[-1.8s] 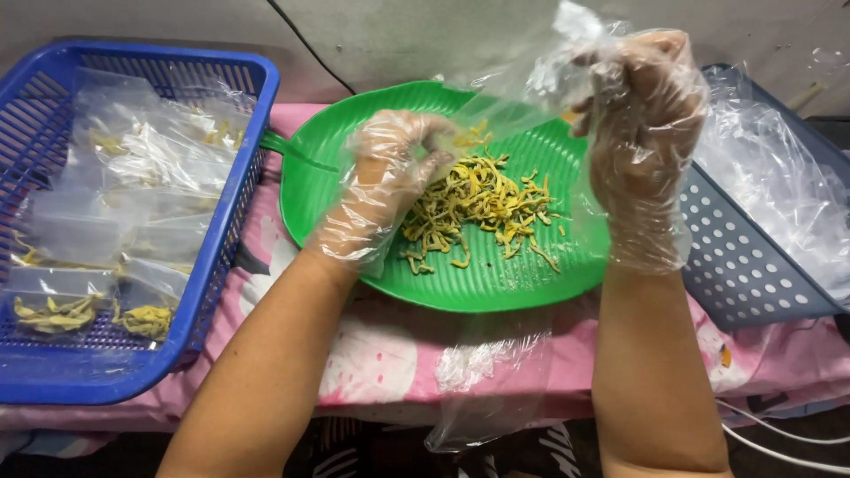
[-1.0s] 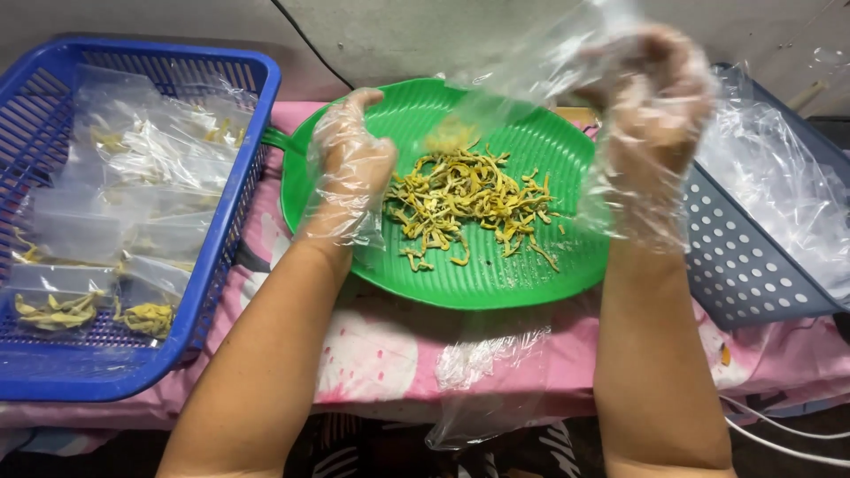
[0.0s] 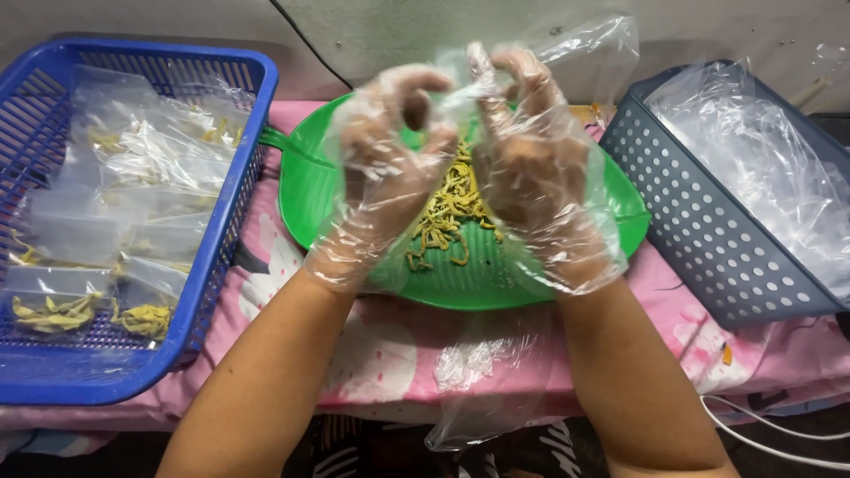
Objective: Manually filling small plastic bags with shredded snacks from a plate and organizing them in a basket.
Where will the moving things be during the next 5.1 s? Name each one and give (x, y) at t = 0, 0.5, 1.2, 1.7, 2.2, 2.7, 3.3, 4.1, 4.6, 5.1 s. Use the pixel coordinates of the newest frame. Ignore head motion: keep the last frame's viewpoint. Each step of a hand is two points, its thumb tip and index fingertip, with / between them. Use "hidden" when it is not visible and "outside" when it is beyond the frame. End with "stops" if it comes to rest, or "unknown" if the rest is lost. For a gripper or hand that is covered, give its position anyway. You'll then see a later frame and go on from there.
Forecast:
clear plastic bag with snack shreds: (454, 106) (441, 119) (406, 99) (453, 119) (463, 135) (468, 98) (524, 87) (532, 81) (514, 94) (476, 95)
curled yellow snack shred: hidden hidden (482, 118) (508, 97) (471, 94) hidden hidden hidden hidden hidden
left hand: (440, 111)/(450, 90) (445, 102)/(434, 88) (402, 69)/(395, 64) (443, 96)/(441, 103) (453, 97)/(458, 104) (429, 75)/(434, 83) (407, 138)/(409, 141) (437, 138)/(436, 152) (414, 158)/(418, 124) (420, 82)/(428, 65)
right hand: (479, 122)/(483, 75) (584, 73)/(557, 76) (492, 136)/(496, 131) (502, 110)/(520, 104) (487, 120)/(490, 104) (507, 99)/(521, 92) (670, 64)/(670, 62) (706, 46)/(710, 34) (694, 39)/(695, 37) (531, 101)/(529, 91)

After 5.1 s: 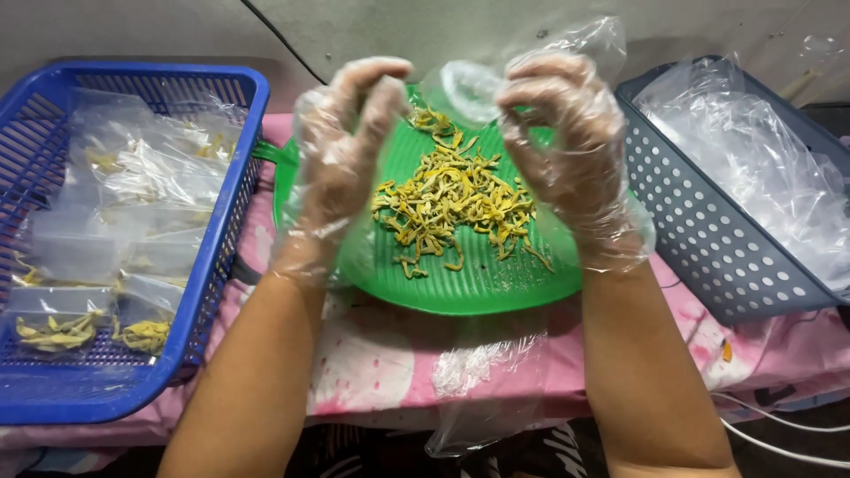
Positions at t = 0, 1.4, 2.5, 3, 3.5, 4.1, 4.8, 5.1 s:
clear plastic bag with snack shreds: (458, 100) (426, 117) (432, 126) (461, 141) (453, 135) (484, 115) (478, 120) (456, 121)
long yellow snack shred: hidden hidden (489, 93) (469, 137) hidden hidden hidden hidden
left hand: (401, 90)/(409, 72) (405, 98)/(391, 70) (418, 104)/(404, 76) (457, 127)/(455, 105) (438, 121)/(436, 95) (434, 116)/(414, 70) (475, 185)/(475, 109) (445, 133)/(457, 124)
right hand: (513, 103)/(511, 94) (493, 160)/(469, 142) (515, 98)/(511, 118) (473, 135)/(486, 133) (474, 125)/(465, 115) (597, 64)/(579, 72) (622, 13)/outside (526, 27)/(547, 15)

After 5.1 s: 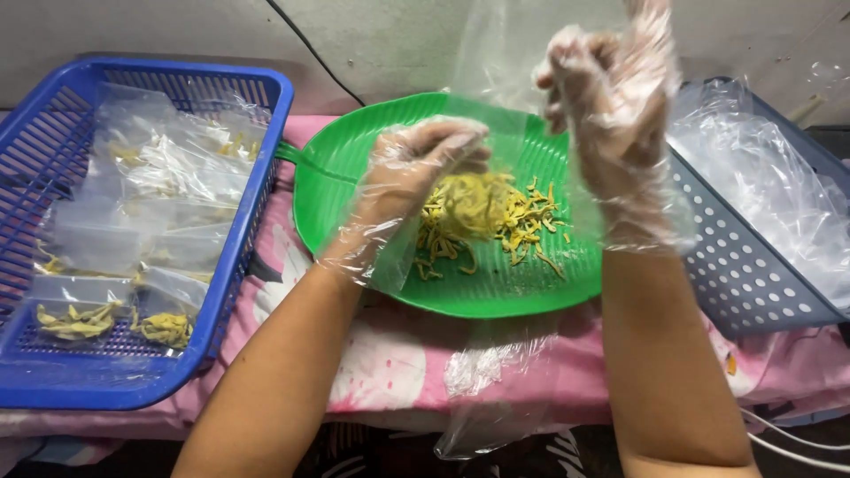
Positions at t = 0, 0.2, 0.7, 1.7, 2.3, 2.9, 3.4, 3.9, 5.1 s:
clear plastic bag with snack shreds: (485, 133) (453, 139) (456, 157) (449, 181) (501, 153) (503, 128) (481, 178) (497, 162) (492, 165)
left hand: (473, 143)/(484, 136) (450, 116)/(459, 109) (460, 142)/(453, 113) (464, 182)/(474, 145) (470, 213)/(483, 197) (411, 175)/(427, 155) (469, 189)/(465, 186) (452, 206)/(438, 202) (420, 195)/(413, 191)
right hand: (562, 49)/(579, 37) (485, 152)/(493, 104) (470, 175)/(467, 162) (466, 158)/(452, 154) (562, 110)/(536, 76) (594, 91)/(587, 100) (455, 176)/(465, 149) (578, 107)/(588, 88) (576, 108)/(571, 103)

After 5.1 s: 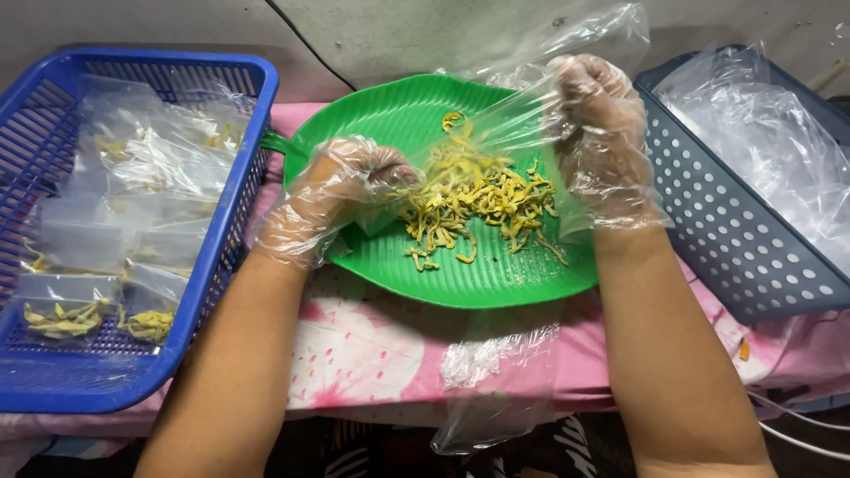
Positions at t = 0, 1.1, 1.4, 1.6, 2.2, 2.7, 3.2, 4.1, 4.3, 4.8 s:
clear plastic bag with snack shreds: (485, 143) (460, 109) (468, 117) (467, 123) (455, 129) (453, 152) (446, 159) (457, 161) (471, 144) (470, 142)
left hand: (412, 178)/(406, 175) (388, 152)/(397, 162) (397, 167)/(404, 166) (406, 163)/(404, 156) (429, 146)/(437, 148) (432, 149)/(437, 155) (417, 137)/(428, 164) (437, 152)/(432, 176) (415, 150)/(424, 169) (433, 155)/(426, 163)
right hand: (570, 76)/(566, 72) (580, 81)/(592, 17) (541, 84)/(570, 51) (523, 90)/(532, 83) (522, 94)/(529, 57) (466, 135)/(481, 108) (459, 151)/(459, 140) (465, 153)/(465, 128) (534, 107)/(544, 98) (525, 83)/(514, 96)

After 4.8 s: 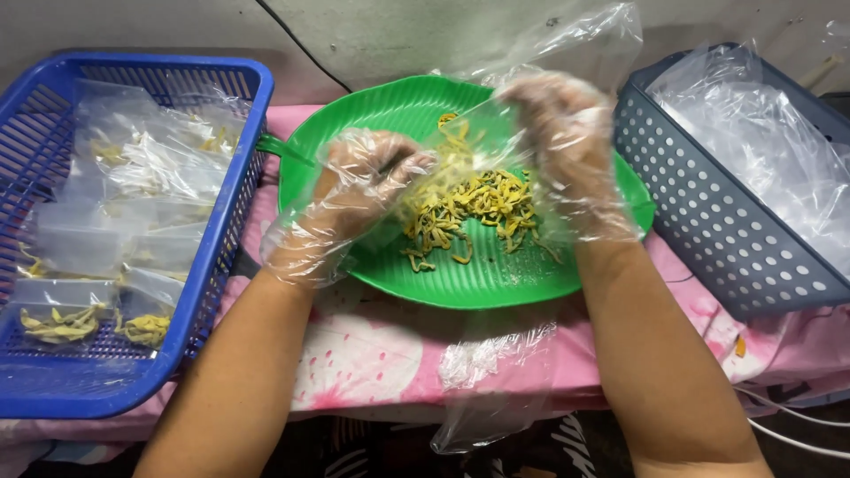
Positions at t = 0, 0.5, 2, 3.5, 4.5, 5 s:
clear plastic bag with snack shreds: (465, 146) (444, 119) (472, 149) (478, 137) (469, 142) (494, 135)
left hand: (428, 159)/(422, 167) (427, 143)/(418, 137) (425, 181)/(427, 173) (421, 195)/(429, 188) (402, 183)/(411, 180) (395, 193)/(409, 186)
right hand: (518, 87)/(508, 100) (468, 148)/(466, 75) (481, 111)/(467, 88) (567, 74)/(523, 57) (577, 90)/(510, 50) (716, 39)/(669, 2)

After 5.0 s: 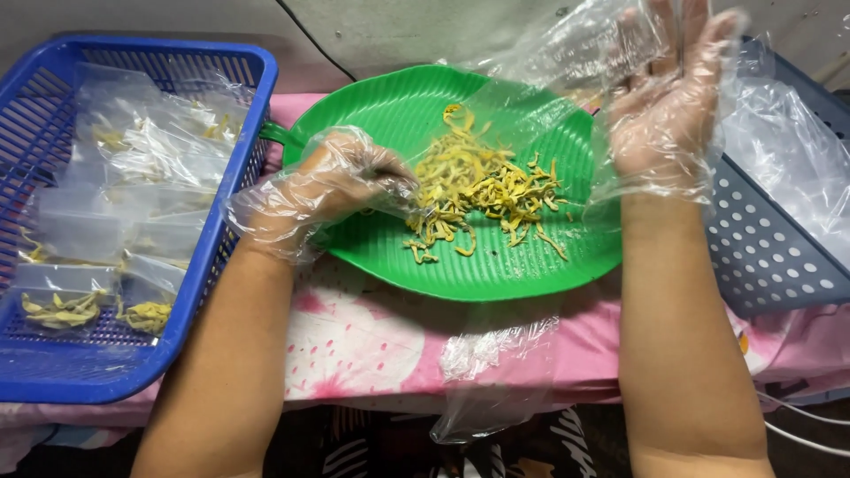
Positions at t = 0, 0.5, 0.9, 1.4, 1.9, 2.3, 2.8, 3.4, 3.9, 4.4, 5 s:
clear plastic bag with snack shreds: (498, 126) (493, 140) (433, 114) (452, 141) (454, 146) (430, 145) (437, 161) (434, 154) (427, 158) (433, 170) (430, 162)
left hand: (397, 184)/(411, 177) (415, 201)/(418, 204) (410, 124)/(419, 143) (415, 115)/(431, 169) (427, 133)/(447, 180) (395, 103)/(415, 87) (427, 130)/(437, 104) (427, 100)/(422, 89) (412, 98)/(410, 91) (419, 113)/(424, 101) (311, 103)/(366, 79)
right hand: (728, 28)/outside (542, 61)/(552, 59) (564, 89)/(507, 42) (556, 80)/(569, 7) (547, 64)/(535, 75) (527, 104)/(447, 97) (457, 136)/(460, 106) (489, 127)/(487, 101) (462, 141)/(459, 56) (477, 118)/(465, 100) (534, 171)/(447, 103)

